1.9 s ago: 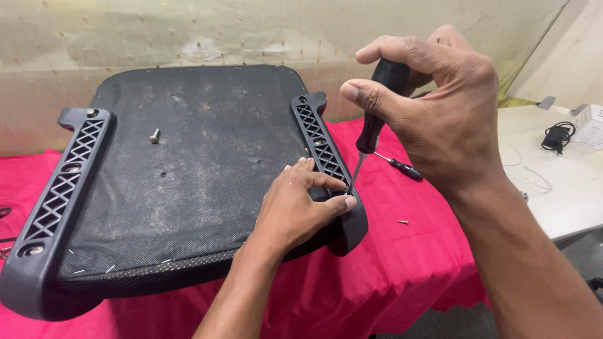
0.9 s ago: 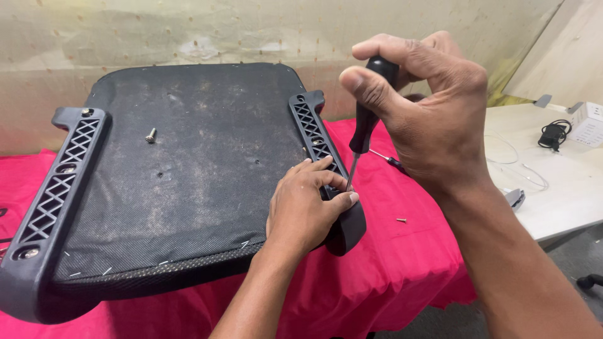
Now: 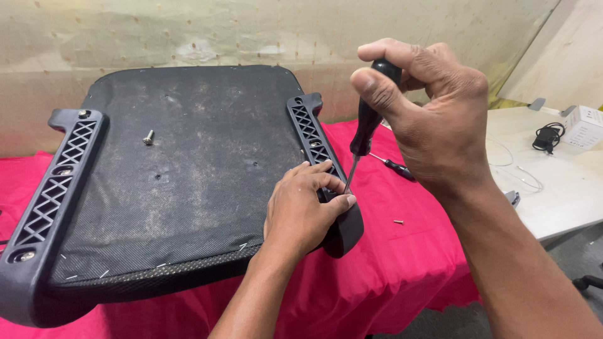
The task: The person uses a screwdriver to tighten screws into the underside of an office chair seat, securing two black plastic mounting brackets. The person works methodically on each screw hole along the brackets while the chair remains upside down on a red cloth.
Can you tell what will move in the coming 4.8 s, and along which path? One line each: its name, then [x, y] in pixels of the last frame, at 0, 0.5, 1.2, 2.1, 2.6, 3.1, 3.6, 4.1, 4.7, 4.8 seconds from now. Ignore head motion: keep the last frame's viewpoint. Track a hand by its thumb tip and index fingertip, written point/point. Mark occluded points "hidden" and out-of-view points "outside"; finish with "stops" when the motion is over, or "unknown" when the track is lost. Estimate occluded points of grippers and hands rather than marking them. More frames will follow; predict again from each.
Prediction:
right hand: [359, 79]/[363, 53] [370, 85]/[361, 51] [357, 95]/[363, 59] [356, 90]/[364, 64] [352, 90]/[358, 54] [356, 89]/[364, 58] [360, 85]/[364, 68] [355, 90]/[361, 59] [375, 79]/[377, 53] [391, 81]/[375, 47]

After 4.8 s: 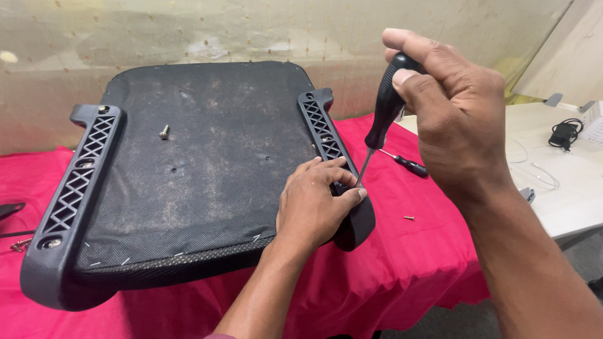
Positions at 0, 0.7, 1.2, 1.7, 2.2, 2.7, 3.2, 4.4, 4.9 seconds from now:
right hand: [402, 74]/[387, 41] [372, 86]/[379, 55] [365, 85]/[366, 57] [364, 82]/[372, 57] [368, 81]/[371, 53] [372, 83]/[371, 57] [379, 84]/[372, 52] [382, 84]/[371, 45] [373, 88]/[379, 52]

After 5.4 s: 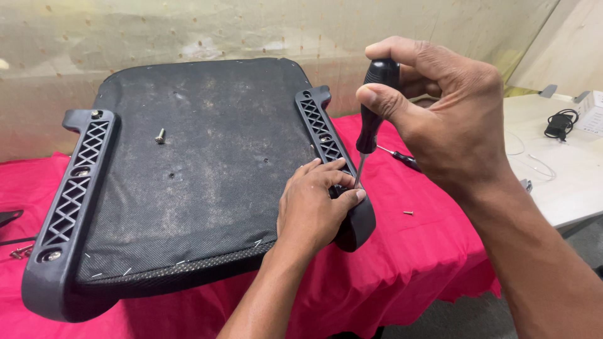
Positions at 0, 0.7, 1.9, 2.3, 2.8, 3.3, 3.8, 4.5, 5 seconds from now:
large black-handled screwdriver: [370, 124] [374, 126] [374, 130] [369, 131] [369, 133] [372, 135] [356, 133] [283, 164] [292, 159]
silver screw: [160, 137] [160, 137] [160, 137] [160, 137] [160, 137] [160, 137] [160, 137] [184, 133] [262, 110]
left hand: [360, 195]/[353, 188] [360, 196]/[353, 188] [361, 197]/[354, 186] [362, 196]/[354, 186] [360, 198]/[354, 189] [361, 200]/[355, 190] [358, 203]/[353, 184] [188, 146]/[177, 146] [254, 126]/[252, 129]
right hand: [361, 89]/[366, 49] [362, 91]/[372, 52] [366, 104]/[367, 66] [374, 104]/[359, 75] [363, 96]/[359, 71] [351, 92]/[360, 77] [336, 138]/[356, 65] [269, 167]/[276, 149] [271, 143]/[283, 133]

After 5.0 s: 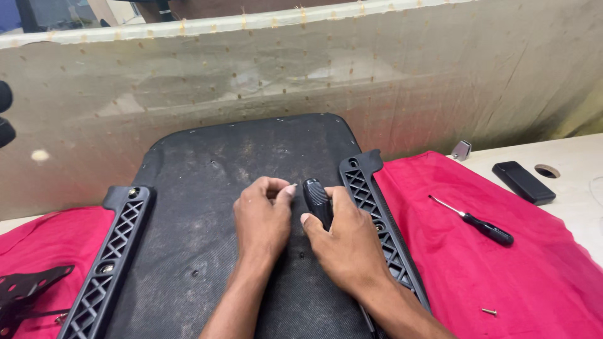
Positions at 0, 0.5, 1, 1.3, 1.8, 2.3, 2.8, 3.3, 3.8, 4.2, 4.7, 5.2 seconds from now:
large black-handled screwdriver: [332, 235] [340, 223] [360, 198] [363, 203] [378, 171] [385, 96] [373, 95] [381, 94] [382, 95] [378, 95] [373, 100] [384, 92]
silver screw: [293, 186] [331, 151] [338, 153] [342, 154] [348, 156] [344, 152] [341, 146] [342, 149] [343, 149] [342, 149] [339, 148] [345, 150]
left hand: [287, 187]/[285, 188] [344, 157]/[345, 152] [356, 154]/[357, 153] [356, 154]/[355, 155] [362, 171]/[359, 154] [359, 165]/[358, 155] stops
right hand: [305, 217]/[321, 198] [314, 206]/[328, 189] [343, 176]/[350, 178] [348, 183]/[354, 178] [367, 139]/[373, 138] [381, 80]/[405, 50] [365, 85]/[391, 31] [373, 83]/[402, 24] [375, 82]/[401, 23] [372, 87]/[394, 23] [368, 90]/[384, 30] [374, 83]/[390, 25]

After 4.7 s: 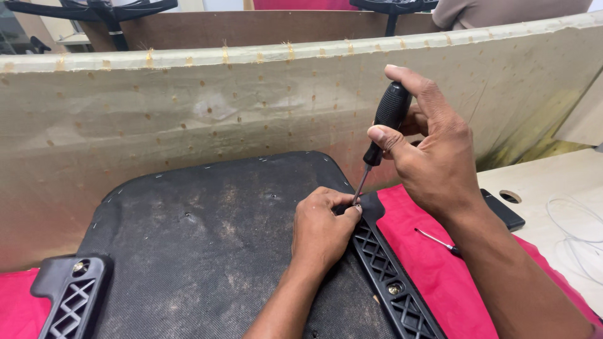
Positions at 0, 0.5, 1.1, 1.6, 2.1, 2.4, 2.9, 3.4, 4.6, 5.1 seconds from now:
large black-handled screwdriver: [379, 143] [391, 135] [375, 139] [375, 140] [371, 141] [366, 142] [371, 140] [378, 138] [372, 141] [373, 140]
right hand: [372, 132]/[392, 70] [379, 125]/[398, 65] [374, 118]/[375, 71] [375, 116]/[366, 73] [369, 116]/[358, 79] [356, 119]/[358, 84] [356, 114]/[360, 85] [377, 103]/[374, 75] [357, 107]/[360, 78] [367, 96]/[363, 78]

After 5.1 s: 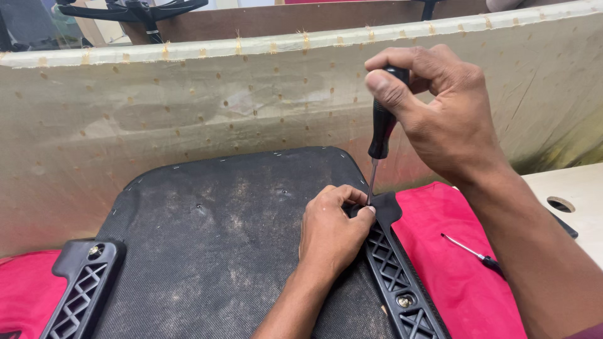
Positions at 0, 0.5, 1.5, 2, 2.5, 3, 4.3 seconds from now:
right hand: [373, 85]/[370, 65] [369, 89]/[359, 61] [370, 83]/[359, 65] [376, 83]/[368, 66] [383, 80]/[368, 61] [385, 80]/[368, 57] [373, 85]/[365, 67]

